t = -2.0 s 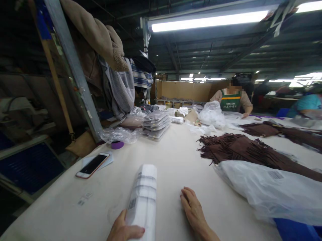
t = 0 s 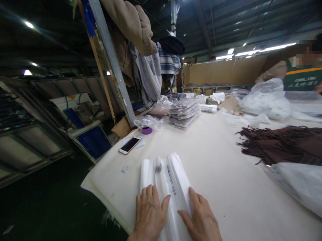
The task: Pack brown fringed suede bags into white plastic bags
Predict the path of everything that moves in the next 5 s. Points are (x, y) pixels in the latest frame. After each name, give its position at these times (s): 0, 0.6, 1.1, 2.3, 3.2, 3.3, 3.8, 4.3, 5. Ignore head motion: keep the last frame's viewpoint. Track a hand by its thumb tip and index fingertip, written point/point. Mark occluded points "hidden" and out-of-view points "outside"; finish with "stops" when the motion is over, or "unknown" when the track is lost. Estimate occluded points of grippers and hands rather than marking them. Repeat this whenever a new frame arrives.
stack of white plastic bags: (166, 194) (169, 204) (162, 207) (168, 203) (166, 197) (164, 201) (166, 198) (163, 192) (165, 195)
left hand: (164, 196)/(158, 188) (176, 203)/(171, 199) unknown
right hand: (185, 209)/(188, 190) (187, 205)/(195, 184) (195, 202)/(194, 187) (191, 182)/(195, 170) (176, 169)/(179, 157) (165, 164)/(166, 148) (176, 179)/(180, 164) (172, 171)/(178, 158) (191, 189)/(191, 178)

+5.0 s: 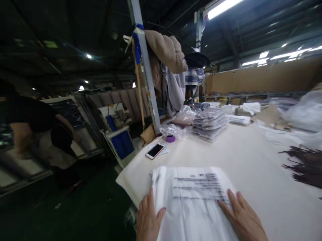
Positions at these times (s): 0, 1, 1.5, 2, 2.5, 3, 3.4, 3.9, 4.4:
stack of white plastic bags: (192, 208) (193, 195) (244, 185) (313, 192) (268, 192) (261, 181) (255, 183) (257, 179) (257, 178)
right hand: (222, 209)/(221, 196) (221, 218)/(220, 205) (279, 216)/(249, 204) outside (314, 205)/outside (294, 178)/(301, 162) (266, 174)/(277, 170) (272, 157)/(279, 152) (270, 170)/(281, 163)

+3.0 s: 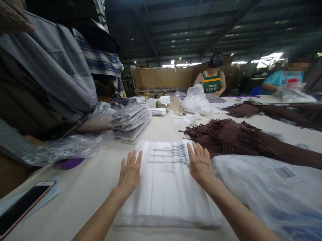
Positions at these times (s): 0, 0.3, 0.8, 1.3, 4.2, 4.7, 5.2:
brown fringed suede bag: (269, 146) (269, 146) (269, 146) (269, 146) (294, 129) (228, 193) outside
left hand: (140, 168)/(142, 154) (159, 168)/(155, 156) stops
right hand: (186, 161)/(188, 144) (174, 162)/(180, 153) (175, 145)/(179, 137) (174, 159)/(181, 147) outside unknown

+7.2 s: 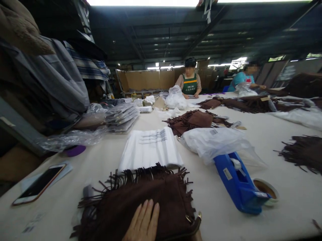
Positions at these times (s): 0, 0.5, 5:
brown fringed suede bag: (141, 208) (139, 213) (148, 211)
left hand: (147, 225)/(159, 207) (159, 238)/(165, 219) outside/(128, 219)

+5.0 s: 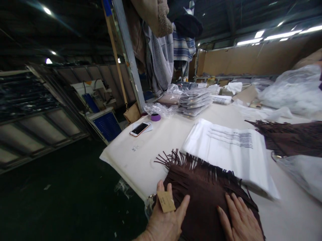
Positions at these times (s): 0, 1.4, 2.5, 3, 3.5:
brown fringed suede bag: (204, 204) (200, 200) (208, 184) (203, 184) (204, 214)
left hand: (173, 226)/(188, 195) (186, 160)/(185, 164) (196, 158)/(197, 170) (204, 176)/(217, 180) (174, 220)/(192, 209)
right hand: (227, 222)/(218, 208) (221, 218)/(222, 199) (232, 175)/(222, 178) (226, 190)/(210, 178) outside/(239, 214)

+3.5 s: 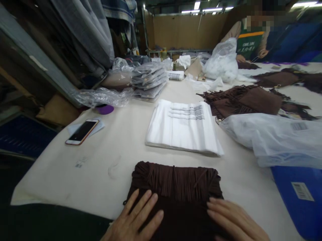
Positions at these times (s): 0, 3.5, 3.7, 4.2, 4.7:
brown fringed suede bag: (176, 204) (185, 183) stops
small clear plastic bag: hidden (274, 152) (290, 165) (283, 154) (250, 179)
left hand: (148, 229)/(163, 213) (281, 147)/(277, 141) (296, 172)/(291, 162) (282, 151)/(283, 158) (235, 156)/(225, 165)
right hand: (215, 216)/(203, 195) (265, 161)/(261, 153) (260, 165)/(253, 154) (271, 157)/(277, 150) (274, 169)/(266, 168)

